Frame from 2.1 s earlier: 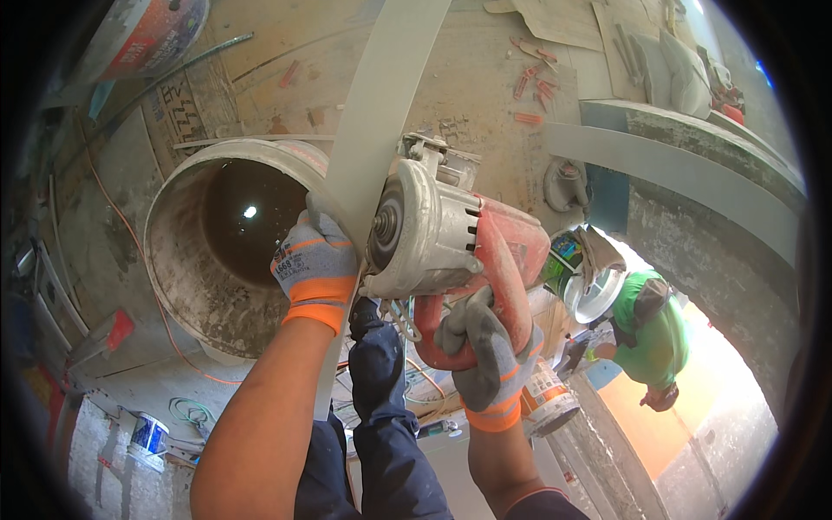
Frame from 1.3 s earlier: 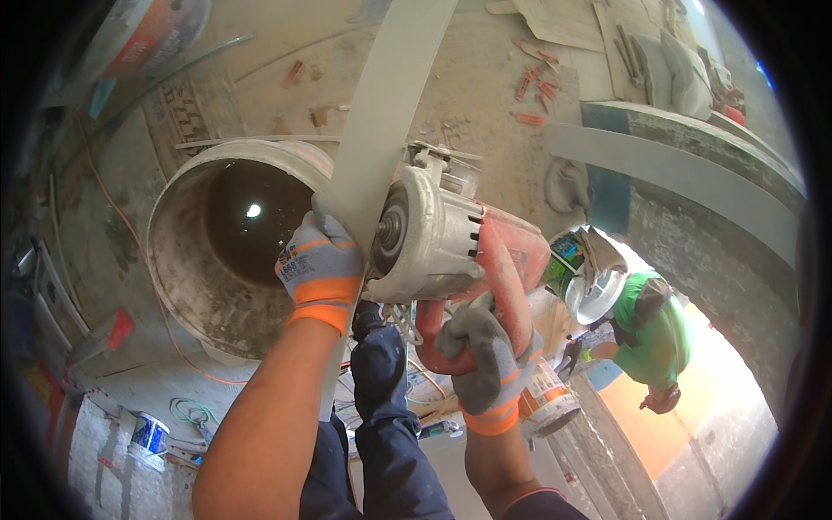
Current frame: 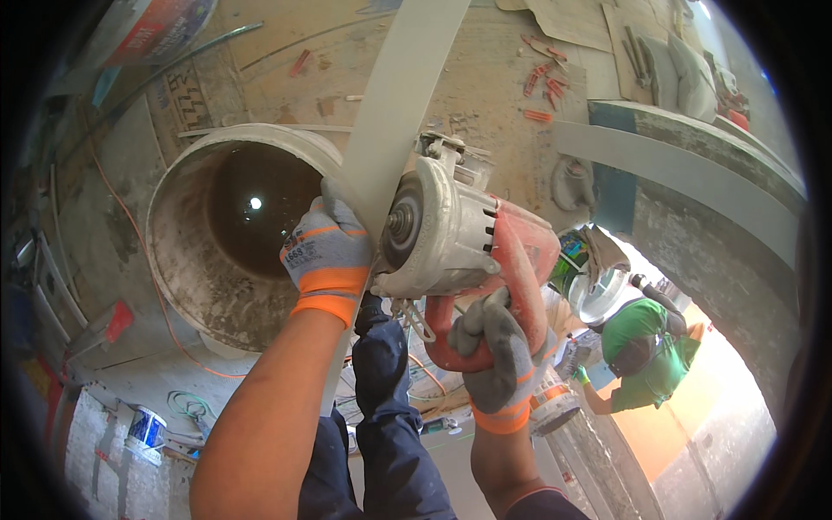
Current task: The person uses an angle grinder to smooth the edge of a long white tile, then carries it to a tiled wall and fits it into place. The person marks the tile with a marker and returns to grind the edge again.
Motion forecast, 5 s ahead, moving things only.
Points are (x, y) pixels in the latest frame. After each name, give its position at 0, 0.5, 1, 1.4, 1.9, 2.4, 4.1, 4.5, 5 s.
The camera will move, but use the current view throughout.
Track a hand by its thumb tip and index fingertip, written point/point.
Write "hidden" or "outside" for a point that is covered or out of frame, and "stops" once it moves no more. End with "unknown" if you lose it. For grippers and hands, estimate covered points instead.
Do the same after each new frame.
red and grey angle grinder: (468, 242) (466, 247) (465, 251) (496, 295) (512, 282) (515, 220) (493, 208) (491, 213) (490, 217)
long white tile strip: (376, 162) (372, 160) (366, 156) (336, 145) (339, 130) (369, 147) (383, 153) stops
left hand: (334, 187)/(338, 214) (333, 187)/(337, 210) (327, 177)/(330, 195) (297, 226)/(296, 229) (295, 235)/(292, 235) (325, 243)/(317, 243) (338, 255)/(325, 252) stops
right hand: (493, 314)/(483, 314) (486, 320)/(476, 313) (481, 323)/(468, 315) (499, 345)/(487, 350) (514, 333)/(501, 335) (530, 266)/(517, 264) (528, 263)/(506, 273) (524, 267)/(505, 276) (523, 273)/(504, 280)

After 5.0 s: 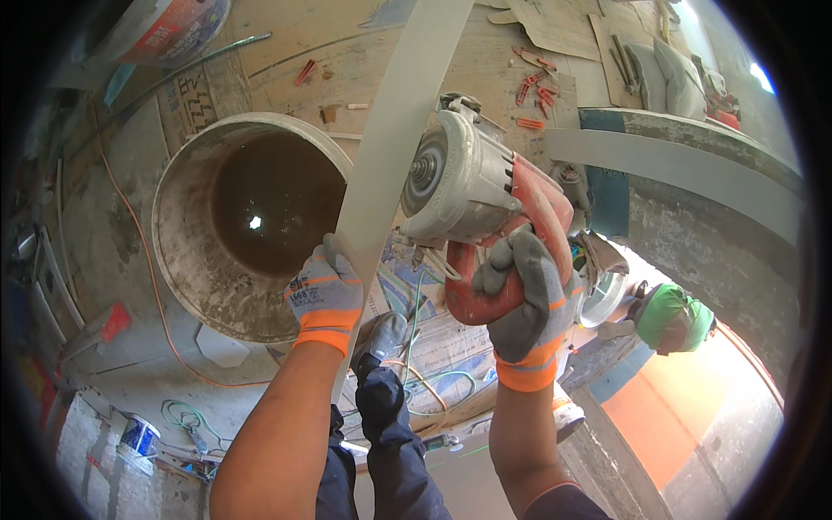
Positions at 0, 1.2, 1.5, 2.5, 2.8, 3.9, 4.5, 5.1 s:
red and grey angle grinder: (486, 194) (481, 204) (478, 207) (475, 218) (474, 221) (472, 225) (469, 230) (472, 222)
long white tile strip: (382, 159) (383, 163) (382, 163) (379, 165) (378, 166) (378, 171) stops
right hand: (521, 246)/(503, 257) (513, 271)/(506, 222) (508, 277)/(492, 255) (520, 273)/(504, 277) (509, 288)/(486, 263) (509, 289)/(485, 299) (501, 301)/(484, 269) (522, 281)/(502, 272)

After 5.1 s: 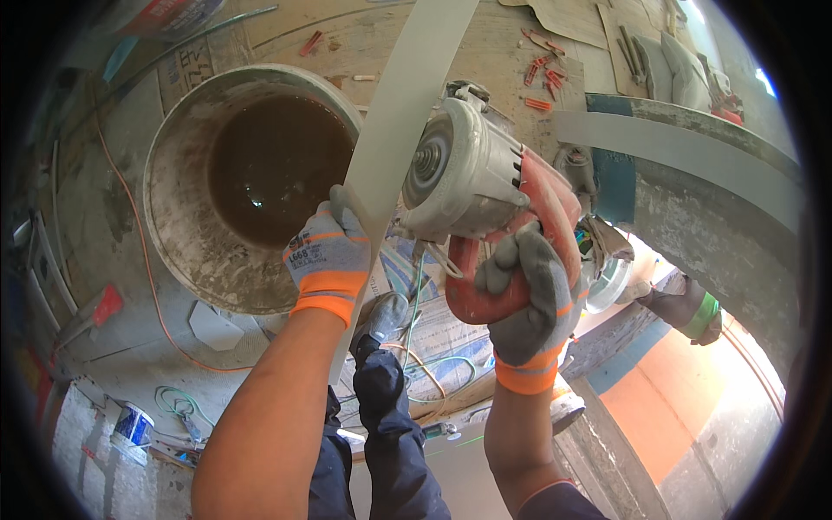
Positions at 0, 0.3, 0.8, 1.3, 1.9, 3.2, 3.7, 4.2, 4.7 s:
red and grey angle grinder: (491, 185) (488, 194) (483, 202) (491, 188) (484, 203) (478, 213) (476, 220) (473, 226) (471, 232)
right hand: (544, 248)/(521, 240) (531, 264)/(517, 231) (526, 270)/(504, 265) (530, 253)/(515, 239) (524, 267)/(511, 258) (514, 290)/(490, 299) (498, 301)/(492, 308) (490, 309)/(492, 316) (471, 323)/(486, 323)

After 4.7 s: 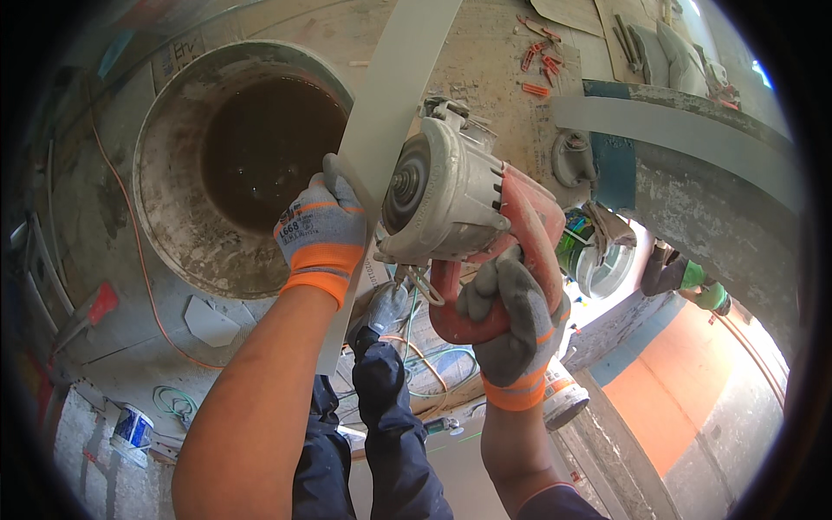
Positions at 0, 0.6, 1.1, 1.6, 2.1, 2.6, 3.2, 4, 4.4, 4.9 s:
red and grey angle grinder: (472, 205) (469, 211) (466, 217) (463, 224) (461, 231) (459, 235) (456, 241) (453, 247) (451, 254) (450, 260)
left hand: (339, 173)/(332, 184) (341, 173)/(332, 186) (337, 165)/(332, 188) (340, 166)/(335, 185) (333, 156)/(335, 183) (334, 151)/(335, 181) (339, 142)/(343, 173) (340, 139)/(346, 174) (340, 138)/(345, 179) (341, 136)/(346, 168)
right hand: (475, 302)/(491, 302) (496, 293)/(486, 308) (496, 297)/(481, 313) (491, 303)/(480, 318) (488, 307)/(474, 316) (486, 306)/(472, 309) (484, 310)/(469, 317) (481, 319)/(466, 329) (480, 326)/(464, 333) (476, 333)/(463, 341)

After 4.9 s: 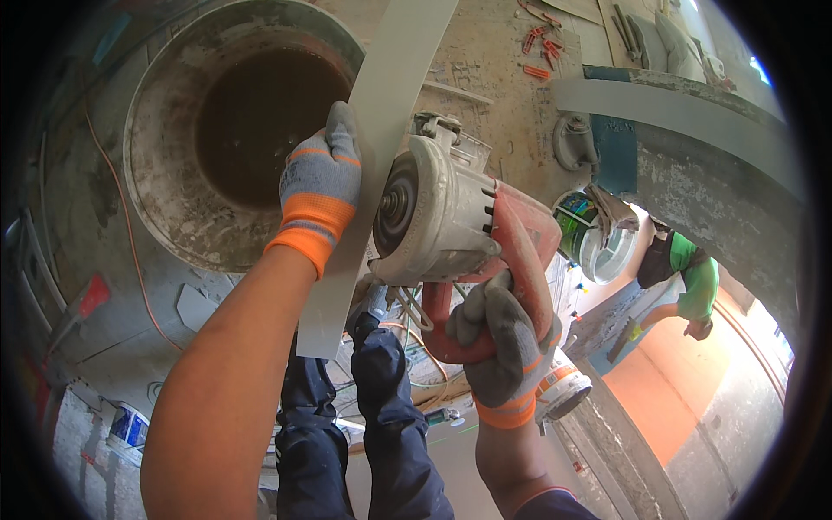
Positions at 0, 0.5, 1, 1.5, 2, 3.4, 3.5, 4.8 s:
red and grey angle grinder: (463, 226) (461, 232) (459, 237) (457, 242) (475, 290) (499, 173) stops
long white tile strip: (378, 117) (379, 120) (381, 121) (382, 121) (351, 105) (374, 85) (374, 86) (392, 85)
left hand: (345, 102)/(348, 141) (344, 99)/(349, 141) (346, 98)/(350, 140) (346, 96)/(349, 133) (327, 87)/(325, 127) (327, 125)/(325, 153) (328, 130)/(324, 154) (348, 139)/(339, 163)
right hand: (493, 305)/(479, 315) (492, 309)/(477, 323) (490, 313)/(472, 313) (486, 315)/(471, 314) (484, 349)/(476, 340) (522, 231)/(498, 241) (524, 224)/(497, 236) (524, 246)/(514, 263)

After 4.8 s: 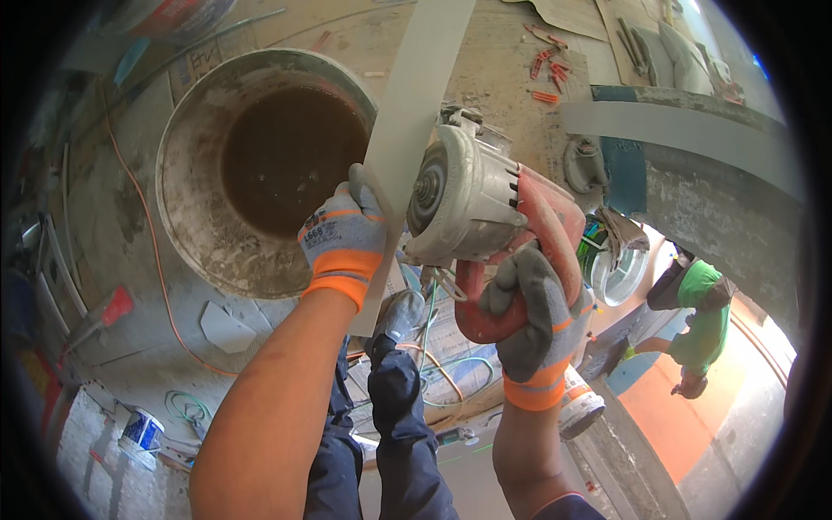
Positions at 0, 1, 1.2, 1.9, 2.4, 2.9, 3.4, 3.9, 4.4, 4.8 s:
red and grey angle grinder: (494, 208) (489, 221) (488, 222) (490, 217) (486, 228) (483, 234) (481, 243) (478, 250) stops

